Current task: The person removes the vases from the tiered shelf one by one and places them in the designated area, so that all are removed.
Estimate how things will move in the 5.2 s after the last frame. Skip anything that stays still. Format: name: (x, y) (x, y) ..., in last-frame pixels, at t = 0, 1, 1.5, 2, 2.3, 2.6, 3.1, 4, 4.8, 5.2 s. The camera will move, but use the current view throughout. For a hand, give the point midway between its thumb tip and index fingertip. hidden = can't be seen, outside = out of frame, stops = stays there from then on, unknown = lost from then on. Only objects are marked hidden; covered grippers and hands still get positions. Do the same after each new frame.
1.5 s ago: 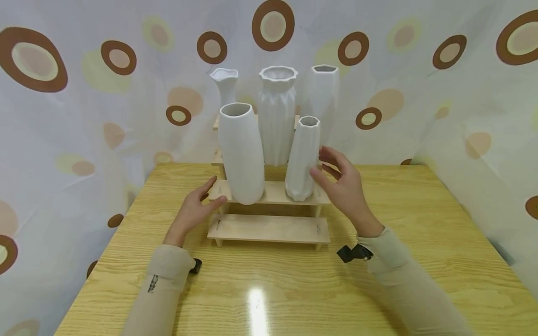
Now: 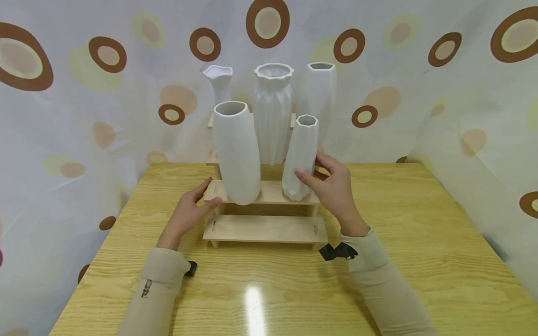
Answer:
small slim white ribbed vase: (300, 159) (336, 162) (357, 161) (360, 158) (354, 155) (349, 153) (342, 152) (337, 153) stops
right hand: (306, 161) (339, 164) (359, 162) (361, 158) (356, 155) (351, 154) (343, 154) stops

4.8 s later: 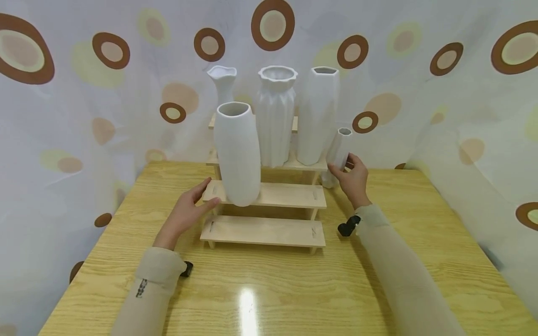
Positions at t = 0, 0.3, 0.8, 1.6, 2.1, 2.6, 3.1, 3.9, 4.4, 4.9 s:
right hand: (338, 159) (339, 159) (347, 160) (352, 157) (346, 152) (336, 144) (329, 133) (321, 125) (320, 126) (329, 126)

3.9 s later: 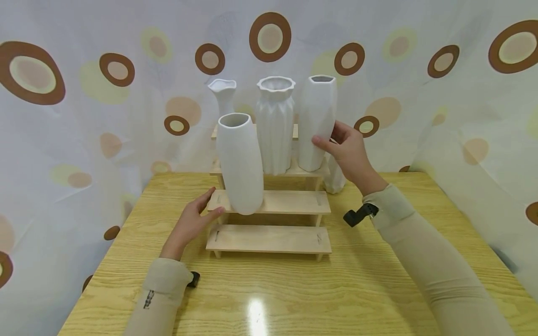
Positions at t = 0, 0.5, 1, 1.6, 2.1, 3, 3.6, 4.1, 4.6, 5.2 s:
white faceted vase with hexagonal mouth: (317, 124) (318, 124) (327, 125) (353, 129) (375, 137) (378, 153) (368, 159) (366, 161) stops
right hand: (320, 131) (319, 132) (328, 132) (354, 135) (373, 143) (376, 156) (367, 161) (364, 163) stops

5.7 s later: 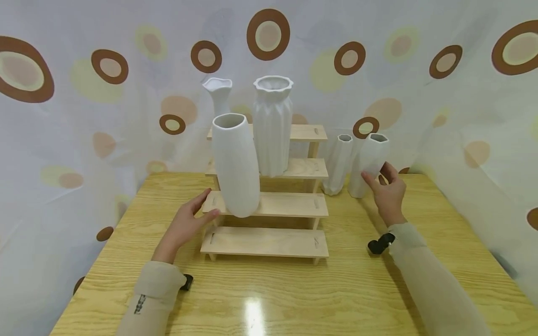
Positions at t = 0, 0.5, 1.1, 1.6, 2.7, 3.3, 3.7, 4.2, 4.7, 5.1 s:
wide white fluted vase with scalloped rim: (273, 126) (273, 126) (273, 126) (273, 126) (273, 126) (273, 126) (273, 127) (276, 128) (285, 131) (306, 132)
right hand: (373, 166) (382, 164) (371, 158) (344, 150) (290, 144) (281, 143) (281, 142) (283, 143) (292, 146) (311, 149)

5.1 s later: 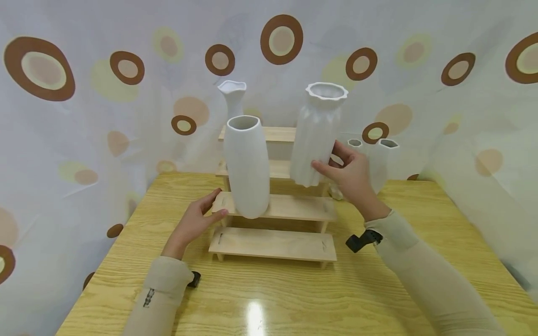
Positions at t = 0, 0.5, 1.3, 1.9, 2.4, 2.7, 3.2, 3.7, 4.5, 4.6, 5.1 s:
wide white fluted vase with scalloped rim: (317, 135) (346, 138) (401, 155) (422, 166) (419, 174) (416, 176) (415, 179) (414, 183) stops
right hand: (322, 152) (350, 156) (399, 173) (418, 181) (415, 185) (412, 187) (412, 190) (411, 192) (412, 194) (412, 194) (417, 197)

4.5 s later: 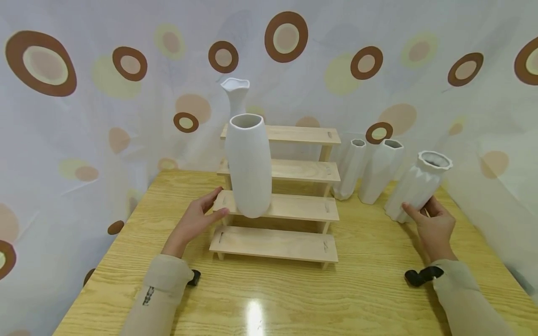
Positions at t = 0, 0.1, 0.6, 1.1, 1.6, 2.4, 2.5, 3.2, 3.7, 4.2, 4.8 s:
right hand: (415, 195) (415, 196) (420, 198) (422, 204) (408, 204) (382, 194) (380, 193) (363, 188) (349, 183) (338, 178) (317, 172)

